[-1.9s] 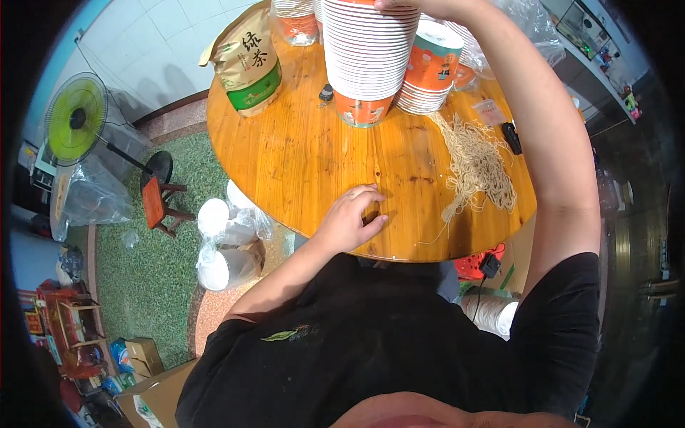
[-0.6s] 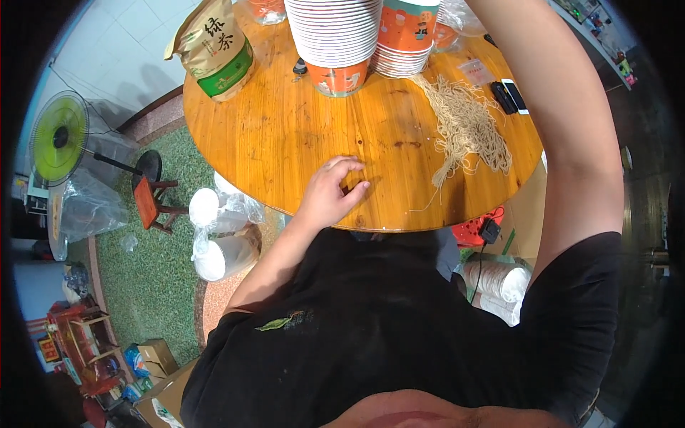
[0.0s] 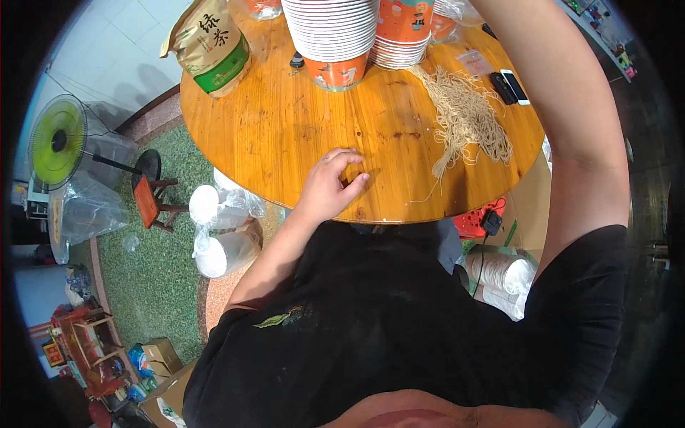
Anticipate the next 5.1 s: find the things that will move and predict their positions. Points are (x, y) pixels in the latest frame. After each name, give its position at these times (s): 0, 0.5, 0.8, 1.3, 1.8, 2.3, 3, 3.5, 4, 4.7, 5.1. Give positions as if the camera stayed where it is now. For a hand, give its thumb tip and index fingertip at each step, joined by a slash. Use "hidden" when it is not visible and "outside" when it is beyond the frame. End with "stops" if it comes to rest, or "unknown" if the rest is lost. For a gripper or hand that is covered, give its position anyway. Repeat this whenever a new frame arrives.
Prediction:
orange paper bowl with white interior: hidden (397, 16) (373, 130) (356, 128) (357, 127) (357, 127) (357, 127) (357, 127) (369, 178) (374, 168) (358, 151)
piece of beige twine: hidden hidden hidden (431, 192) (429, 181) (426, 181) (429, 184) (441, 167) hidden hidden hidden
left hand: (365, 176)/(358, 159) (354, 170)/(345, 151) (364, 193)/(317, 138) (352, 180)/(347, 162) (365, 200)/(364, 189) (408, 206)/(406, 197) (393, 217)/(392, 208) (359, 177)/(359, 149) (373, 177)/(361, 150) (369, 199)/(365, 172) (357, 191)/(359, 182)
right hand: outside (489, 22)/(490, 7) (404, 174)/(400, 166) (461, 140)/(464, 134) (447, 166)/(450, 164) (447, 167)/(448, 163) (407, 214)/(407, 202) (420, 202)/(421, 200) (404, 182)/(404, 178) (396, 184)/(399, 182) (380, 191)/(390, 187)

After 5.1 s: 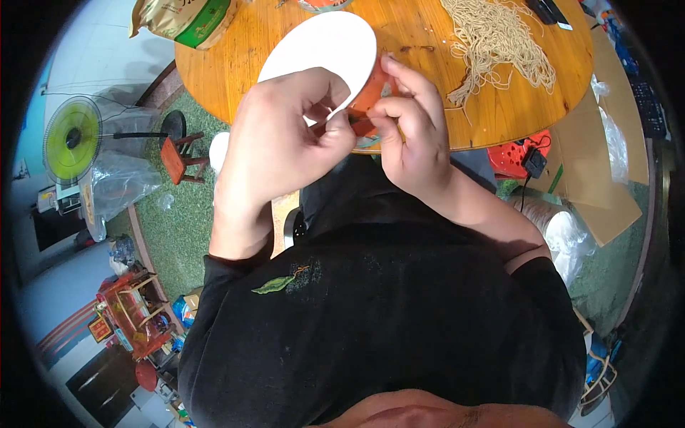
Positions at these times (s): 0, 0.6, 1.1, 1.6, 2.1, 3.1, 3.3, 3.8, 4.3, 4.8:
orange paper bowl with white interior: (330, 66) (328, 63) (337, 60) (337, 60) (335, 58) (337, 52) (340, 50) (340, 47) (343, 61) (338, 60)
piece of beige twine: hidden (465, 112) (398, 121) (382, 130) (378, 100) (372, 98) (371, 97) (376, 104) (376, 111) (386, 115)
left hand: (333, 115)/(333, 104) (371, 115)/(350, 95) (382, 129)/(397, 107) (357, 135)/(374, 120) (350, 90)/(364, 78) (356, 92)/(366, 85) (358, 96)/(367, 89) (351, 87)/(356, 82) (370, 109)/(374, 94) (367, 96)/(365, 88)
right hand: (372, 113)/(379, 107) (393, 110)/(395, 106) (399, 122)/(396, 122) (388, 133)/(383, 135) (383, 107)/(378, 107) (376, 103)/(371, 104) (375, 101)/(369, 104) (377, 118)/(378, 113) (375, 114)/(376, 112) (405, 129)/(408, 122)

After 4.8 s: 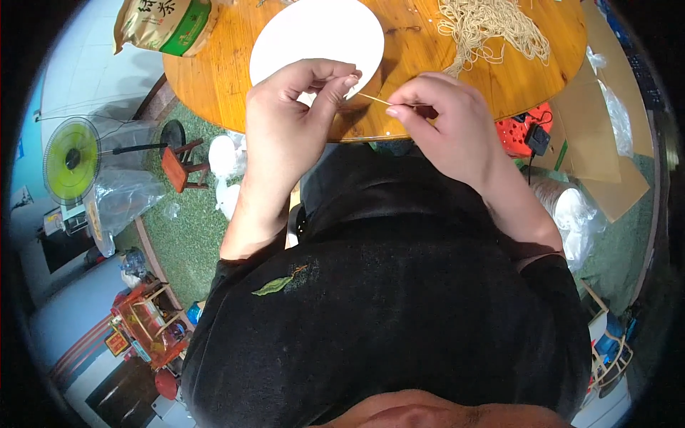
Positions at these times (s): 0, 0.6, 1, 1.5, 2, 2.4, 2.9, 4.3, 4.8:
orange paper bowl with white interior: (318, 47) (314, 48) (317, 47) (324, 45) (327, 45) (327, 49) (340, 55) stops
piece of beige twine: (375, 98) (367, 76) (363, 73) (385, 69) (372, 70) (373, 83) (374, 78) (376, 88) (381, 98)
left hand: (353, 80)/(350, 73) (357, 86)/(356, 70) (361, 85)/(359, 82) (358, 80)/(358, 77) (358, 80)/(360, 79) (358, 86)/(359, 70) (363, 97)/(365, 84) (350, 110)/(348, 104) (369, 125)/(355, 105)
right hand: (396, 111)/(398, 104) (379, 69)/(380, 62) (374, 64)/(381, 60) (376, 93)/(380, 88) (369, 91)/(375, 89) (376, 88)/(373, 91) (378, 87)/(370, 88) (392, 75)/(398, 74) (388, 80)/(387, 78)

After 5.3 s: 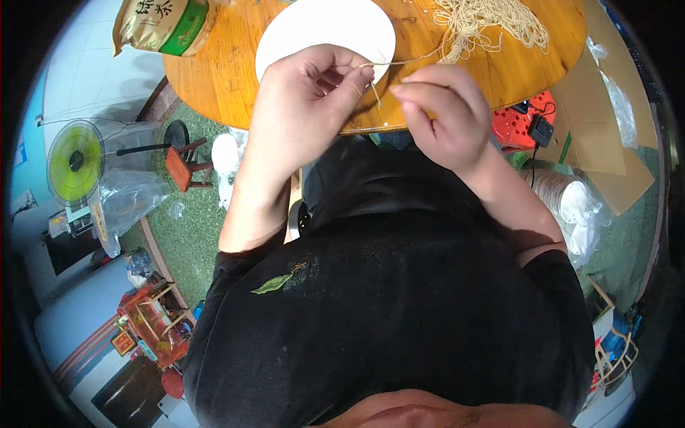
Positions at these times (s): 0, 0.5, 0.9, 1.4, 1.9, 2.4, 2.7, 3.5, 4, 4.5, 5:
piece of beige twine: (394, 63) (375, 66) (401, 54) (380, 54) (374, 69) (373, 68) (375, 68) (370, 68) (379, 69) (394, 70) (399, 79)
left hand: (368, 72)/(366, 73) (365, 74)/(365, 71) (354, 64)/(353, 60) (349, 69)/(350, 61) (358, 83)/(359, 62) (357, 82)/(364, 62) (354, 86)/(361, 72) (356, 90)/(358, 70) (354, 75)/(354, 58) (361, 80)/(366, 63) (361, 79)/(371, 77)
right hand: (402, 92)/(398, 85) (374, 99)/(375, 92) (377, 93)/(375, 90) (371, 80)/(371, 72) (371, 75)/(386, 54) (370, 78)/(395, 69) (372, 75)/(400, 67) (371, 72)/(393, 54) (377, 79)/(392, 68) (372, 80)/(392, 83) (374, 88)/(398, 95)

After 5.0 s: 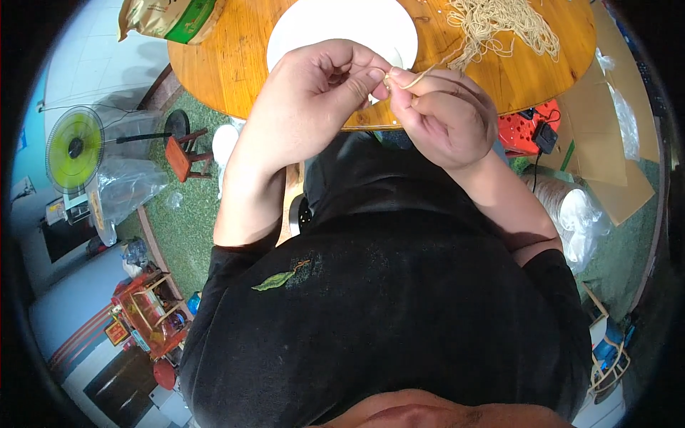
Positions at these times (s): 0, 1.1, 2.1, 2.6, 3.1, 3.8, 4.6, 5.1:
orange paper bowl with white interior: (342, 34) (342, 34) (364, 28) (334, 47) (323, 42) (303, 28) (318, 31) (327, 27)
piece of beige twine: (415, 78) (400, 100) (408, 69) (430, 9) (418, 40) (390, 23) (381, 18) (388, 25)
left hand: (377, 75)/(387, 74) (372, 68)/(368, 66) (377, 101)/(376, 92) (284, 112)/(285, 96) (366, 117)/(366, 89) (372, 59)/(351, 39) (334, 73)/(331, 60) (351, 67)/(331, 63)
right hand: (389, 86)/(415, 94) (426, 118)/(439, 96) (442, 66)/(433, 48) outside outside/(506, 0) (438, 40)/(421, 37) (391, 53)/(374, 50) (387, 58)/(374, 54)

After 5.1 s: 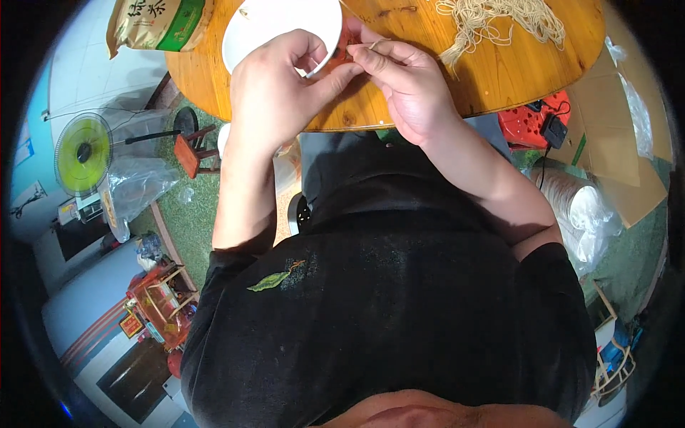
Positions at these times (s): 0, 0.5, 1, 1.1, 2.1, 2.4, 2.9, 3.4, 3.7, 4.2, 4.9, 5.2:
orange paper bowl with white interior: (293, 32) (294, 32) (310, 37) (310, 37) (310, 37) (310, 37) (315, 39) (317, 36) (326, 52) (326, 52) (319, 37) (321, 38)
piece of beige twine: (362, 21) (362, 16) (419, 66) (412, 72) (398, 58) (401, 43) (388, 66) (381, 70) (385, 73) (391, 79) (379, 69) (378, 67)
left hand: (330, 68)/(308, 66) (345, 74)/(314, 56) (373, 97)/(381, 63) (377, 100)/(394, 66) (376, 116)/(386, 98) (349, 73)/(354, 57) (345, 69)/(356, 54) (354, 73)/(359, 59) (356, 66)/(365, 42) (364, 90)/(378, 75) (351, 69)/(359, 51) (356, 68)/(360, 55)
right hand: (363, 57)/(350, 54) (385, 39)/(363, 32) (408, 69)/(387, 63) (410, 78)/(385, 73) (399, 119)/(397, 116) (397, 85)/(400, 80) (383, 80)/(388, 74) (381, 82)/(384, 76) (388, 84)/(388, 80) (392, 93)/(388, 84) (381, 80)/(388, 74) (376, 80)/(381, 73)

